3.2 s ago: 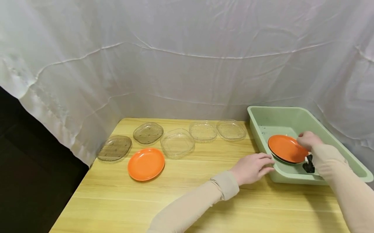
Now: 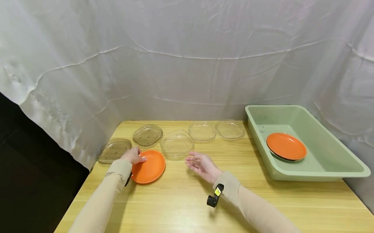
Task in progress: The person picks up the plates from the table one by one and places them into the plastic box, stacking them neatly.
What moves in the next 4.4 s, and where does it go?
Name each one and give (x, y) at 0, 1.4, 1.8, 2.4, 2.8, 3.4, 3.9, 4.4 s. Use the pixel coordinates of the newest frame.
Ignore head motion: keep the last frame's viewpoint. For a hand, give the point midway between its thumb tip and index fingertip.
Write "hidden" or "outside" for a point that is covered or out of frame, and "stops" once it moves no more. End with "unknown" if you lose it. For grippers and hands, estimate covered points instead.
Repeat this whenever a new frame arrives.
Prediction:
round orange plate: (148, 166) (181, 173) (194, 164) (208, 148) (212, 144) (213, 144) (215, 144) (224, 140)
left hand: (145, 158) (178, 159) (188, 152) (197, 138) (200, 135) (203, 136) (205, 136) (205, 134)
right hand: (191, 156) (209, 157) (218, 152) (225, 142) (226, 136) (227, 139) (229, 140) (237, 138)

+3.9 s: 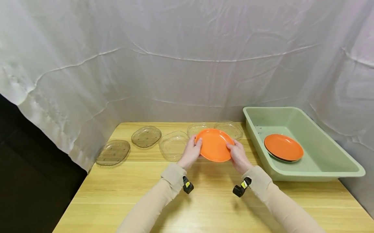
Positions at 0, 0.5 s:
round orange plate: (214, 145) (223, 141)
right hand: (228, 141) (235, 138)

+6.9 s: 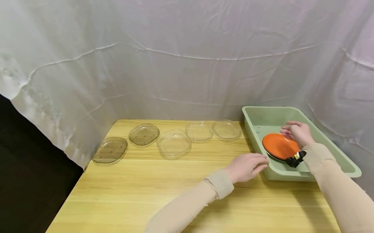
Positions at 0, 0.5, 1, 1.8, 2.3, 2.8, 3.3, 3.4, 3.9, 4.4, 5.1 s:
left hand: (269, 164) (231, 148) (200, 140) (165, 138) (161, 143) (160, 146) stops
right hand: (286, 125) (266, 113) (237, 124) (214, 140) (207, 143) (206, 145) (205, 146) (205, 147) (205, 148) (206, 148) (208, 147)

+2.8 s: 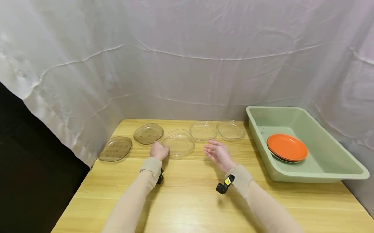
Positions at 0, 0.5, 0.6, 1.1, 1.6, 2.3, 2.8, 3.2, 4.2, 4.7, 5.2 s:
large clear plastic plate: (178, 143) (178, 143) (178, 143) (178, 143) (178, 144) (178, 143) (180, 140) (186, 139) (206, 141) (211, 144) (213, 145)
left hand: (164, 145) (167, 147) (167, 147) (167, 147) (167, 149) (166, 147) (166, 140) (171, 138) (190, 139) (197, 141) (199, 142)
right hand: (210, 144) (209, 146) (209, 147) (209, 148) (210, 148) (212, 147) (217, 145) (221, 143) (228, 136) stops

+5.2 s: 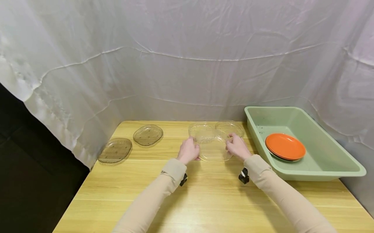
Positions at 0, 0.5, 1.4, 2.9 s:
large clear plastic plate: (212, 145) (212, 146) (217, 144) (255, 129)
left hand: (198, 142) (199, 143) (203, 140) (228, 140)
right hand: (229, 138) (229, 140) (233, 139) (271, 126)

